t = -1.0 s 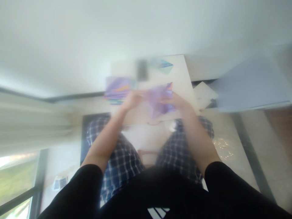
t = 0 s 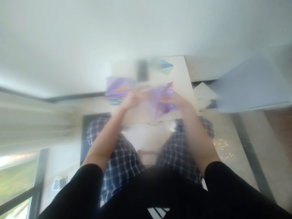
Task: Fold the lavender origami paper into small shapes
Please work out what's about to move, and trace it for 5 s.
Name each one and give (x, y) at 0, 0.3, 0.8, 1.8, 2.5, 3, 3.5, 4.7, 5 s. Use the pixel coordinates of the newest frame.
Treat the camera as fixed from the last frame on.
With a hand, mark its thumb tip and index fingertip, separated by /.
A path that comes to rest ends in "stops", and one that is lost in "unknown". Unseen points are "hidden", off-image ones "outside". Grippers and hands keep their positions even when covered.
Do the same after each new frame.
lavender patterned origami sheet: (160, 99) (159, 99) (158, 96) (162, 86) (166, 84) (154, 94) (154, 106) (151, 95) (151, 95)
left hand: (149, 100)/(151, 95) (151, 98)/(149, 86) (147, 96)/(149, 95) (142, 93)/(144, 93) (143, 92)/(144, 93) (150, 94)/(147, 89) (151, 99)/(151, 93) unknown
right hand: (160, 103)/(159, 97) (158, 102)/(156, 96) (156, 100)/(155, 94) (158, 89)/(160, 85) (162, 87)/(165, 84) (153, 96)/(153, 92) (158, 99)/(158, 96) (162, 93)/(159, 92) (163, 89)/(163, 90)

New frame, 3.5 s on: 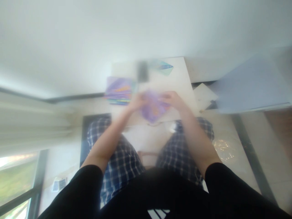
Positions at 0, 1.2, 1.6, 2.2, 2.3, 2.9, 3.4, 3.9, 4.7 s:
lavender patterned origami sheet: (154, 106) (151, 96) (151, 96) (152, 97) (152, 97) (152, 97) (152, 97) (152, 95) (146, 94)
right hand: (158, 100)/(158, 97) (162, 94)/(159, 93) (163, 89)/(163, 91) (165, 87)/(165, 89) (165, 87)/(165, 89) (167, 87)/(163, 90) (166, 88)/(163, 88) (161, 94)/(158, 95) (158, 94)/(157, 91)

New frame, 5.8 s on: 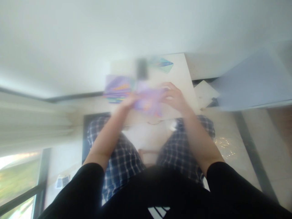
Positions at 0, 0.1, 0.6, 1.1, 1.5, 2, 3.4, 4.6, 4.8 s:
lavender patterned origami sheet: (149, 101) (149, 102) (158, 88) (156, 86) (150, 85) (150, 82) (152, 82) (154, 92) (153, 91)
left hand: (147, 96)/(145, 96) (147, 97)/(146, 96) (144, 87)/(143, 80) (148, 95)/(147, 95) (147, 94)/(146, 94) (144, 91)/(145, 91) (146, 90)/(146, 87) (146, 87)/(141, 79) (146, 87)/(140, 78)
right hand: (158, 100)/(159, 100) (158, 102)/(158, 99) (167, 88)/(167, 89) (158, 94)/(154, 94) (161, 90)/(159, 92) (164, 89)/(162, 90) (165, 89)/(164, 92) (164, 86)/(162, 81) (164, 85)/(163, 77)

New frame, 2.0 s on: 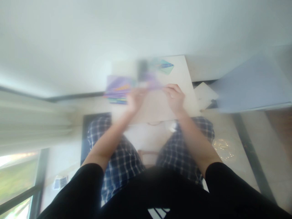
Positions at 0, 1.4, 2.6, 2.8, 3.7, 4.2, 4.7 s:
lavender patterned origami sheet: (151, 83) (152, 83) (154, 93) (153, 92) (155, 86) (154, 93) (152, 95)
left hand: (144, 92)/(146, 92) (146, 91)/(146, 88) (146, 88)/(141, 80) (147, 88)/(140, 79) (148, 90)/(141, 79) (150, 93)/(147, 87) (151, 93)/(148, 90)
right hand: (164, 90)/(162, 91) (166, 90)/(164, 93) (164, 87)/(162, 82) (164, 87)/(164, 78) (165, 88)/(166, 79) (164, 88)/(166, 85) (163, 90)/(159, 90)

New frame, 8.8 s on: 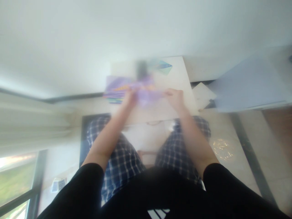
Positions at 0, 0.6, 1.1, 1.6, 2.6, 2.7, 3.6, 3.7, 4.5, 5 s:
lavender patterned origami sheet: (146, 91) (150, 98) (152, 90) (157, 79) (160, 80) (160, 80) (157, 82) (156, 78) (152, 78) (151, 84)
left hand: (140, 86)/(138, 87) (144, 91)/(143, 88) unknown
right hand: (162, 94)/(160, 94) (160, 91)/(159, 82) (161, 90)/(162, 86) (162, 87)/(169, 74) (167, 85)/(172, 72) (167, 85)/(172, 72) (164, 87)/(170, 74) (162, 88)/(169, 74) (159, 90)/(160, 83) (162, 89)/(159, 86)

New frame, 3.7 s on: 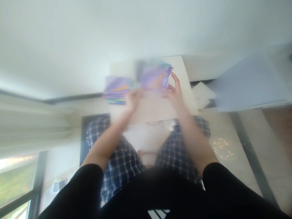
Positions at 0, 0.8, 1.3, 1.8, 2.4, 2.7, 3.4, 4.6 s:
lavender patterned origami sheet: (156, 78) (152, 77) (151, 83) (151, 85) (150, 82) (150, 83) (149, 84) (155, 81)
right hand: (161, 88)/(169, 73) (159, 90)/(159, 83) (161, 89)/(159, 86) (163, 88)/(162, 87) (162, 91)/(159, 89) (162, 90)/(160, 88) (159, 91)/(158, 87) (162, 88)/(160, 84)

